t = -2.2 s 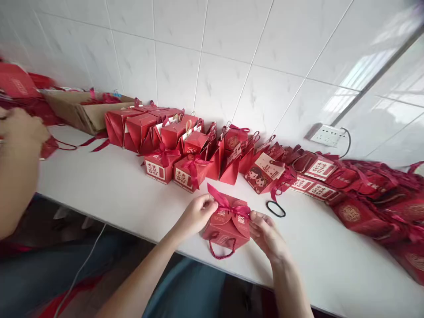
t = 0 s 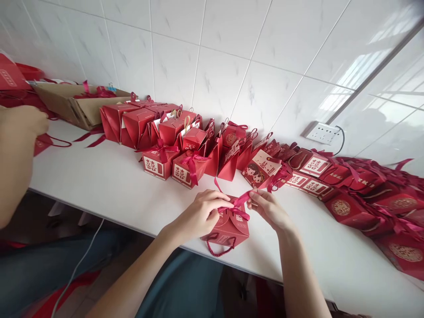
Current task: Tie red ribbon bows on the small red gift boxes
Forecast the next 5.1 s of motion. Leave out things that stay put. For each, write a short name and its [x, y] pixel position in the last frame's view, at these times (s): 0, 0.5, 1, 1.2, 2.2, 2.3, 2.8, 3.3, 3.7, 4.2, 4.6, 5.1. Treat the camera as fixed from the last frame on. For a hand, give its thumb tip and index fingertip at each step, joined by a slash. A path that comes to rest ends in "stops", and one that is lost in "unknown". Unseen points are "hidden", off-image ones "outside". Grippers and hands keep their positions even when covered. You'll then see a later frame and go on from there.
small red gift box with ribbon bow: [229, 223] [227, 224] [227, 220] [226, 219] [225, 219] [226, 219] [210, 211] [211, 212] [210, 211] [205, 213] [205, 217] [205, 218]
left hand: [215, 208]/[235, 208] [216, 207]/[235, 203] [216, 206]/[230, 191] [213, 204]/[205, 196] [209, 201]/[201, 212] [205, 205]/[200, 205] [169, 190]/[164, 182] [196, 205]/[198, 203] [193, 213]/[185, 226] [167, 259]/[154, 278] [201, 197]/[209, 202] [197, 204]/[212, 208]
right hand: [250, 191]/[250, 200] [254, 191]/[254, 210] [243, 208]/[251, 224] [243, 209]/[252, 226] [249, 209]/[254, 224] [254, 204]/[246, 214] [259, 217]/[256, 242] [219, 231]/[233, 192] [211, 230]/[229, 185] [208, 235]/[228, 188] [253, 216]/[235, 218] [221, 224]/[226, 250]

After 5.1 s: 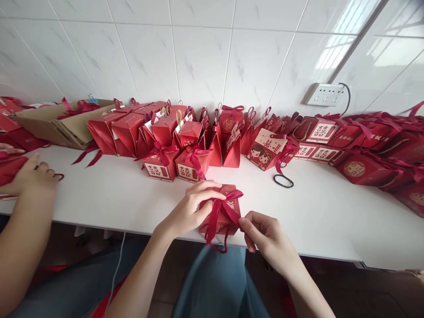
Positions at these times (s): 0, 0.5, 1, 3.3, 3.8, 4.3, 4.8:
small red gift box with ribbon bow: [221, 212] [221, 209] [233, 198] outside hidden hidden hidden
left hand: [210, 200]/[226, 201] [218, 202]/[225, 200] [187, 193]/[189, 184] unknown
right hand: [239, 216]/[249, 239] [241, 233]/[246, 246] [240, 223]/[251, 176] outside unknown

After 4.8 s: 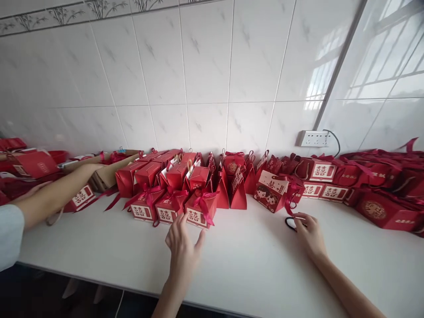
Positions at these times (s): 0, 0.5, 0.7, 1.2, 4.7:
small red gift box with ribbon bow: [201, 209] [202, 206] [202, 207] [271, 258] hidden
left hand: [199, 229]/[188, 215] [210, 213]/[191, 198] [206, 209]/[189, 194] [260, 276]/[262, 223] [173, 221]/[157, 209]
right hand: [296, 218]/[292, 216] [291, 220]/[286, 220] [290, 220]/[286, 220] [290, 295]/[279, 220] unknown

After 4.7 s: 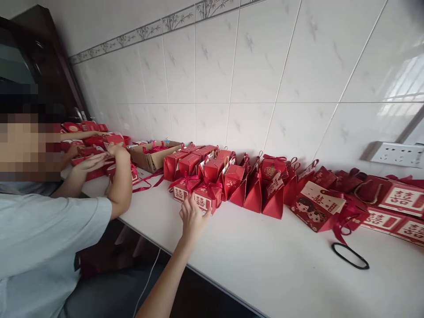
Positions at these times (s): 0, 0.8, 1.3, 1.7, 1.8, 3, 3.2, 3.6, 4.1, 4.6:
small red gift box with ribbon bow: [206, 197] [225, 218] [290, 264] [294, 264] [296, 269] [302, 275] [300, 276] [296, 276] [299, 278] [300, 285]
left hand: [207, 206]/[194, 193] [230, 230]/[209, 211] [257, 261]/[261, 280] [281, 262]/[270, 283] [277, 256]/[265, 271] [209, 220]/[203, 221] [236, 226]/[232, 226] [279, 247]/[264, 257] [277, 249]/[263, 258] [275, 255]/[259, 262]

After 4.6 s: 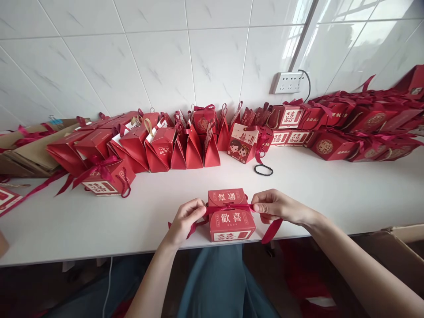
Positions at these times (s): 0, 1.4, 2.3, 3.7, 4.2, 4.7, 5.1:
small red gift box with ribbon bow: [230, 216] [230, 225] [227, 226] [228, 219] stops
left hand: [207, 205]/[197, 217] [219, 199]/[219, 205] [219, 198]/[218, 201] [217, 197]/[222, 213] [218, 201]/[223, 218] [205, 206]/[209, 221] [211, 209]/[207, 214]
right hand: [252, 208]/[260, 214] [223, 201]/[224, 192] [225, 200]/[222, 203] [232, 208]/[230, 209] [231, 204]/[228, 206] [245, 199]/[248, 211] [239, 207]/[261, 223]

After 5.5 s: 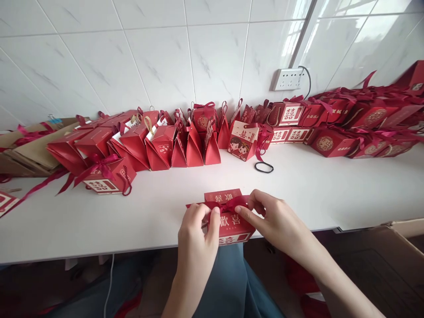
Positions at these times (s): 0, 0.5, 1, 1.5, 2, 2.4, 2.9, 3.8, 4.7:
small red gift box with ribbon bow: [229, 217] [229, 218] [230, 218] [233, 222] [233, 226] [235, 225] [234, 224] [239, 225] [236, 221]
left hand: [215, 209]/[211, 227] [213, 209]/[209, 227] [212, 207]/[210, 227] [215, 209]/[211, 226] [212, 214]/[207, 237] [215, 216]/[230, 211] [224, 208]/[235, 206] [225, 207]/[236, 201] [219, 212]/[211, 198]
right hand: [236, 206]/[256, 217] [240, 204]/[250, 217] [246, 204]/[258, 217] [228, 193]/[240, 201] [223, 192]/[232, 198] [228, 179]/[243, 190] [262, 206]/[264, 219] [254, 205]/[268, 232] [250, 221]/[270, 234]

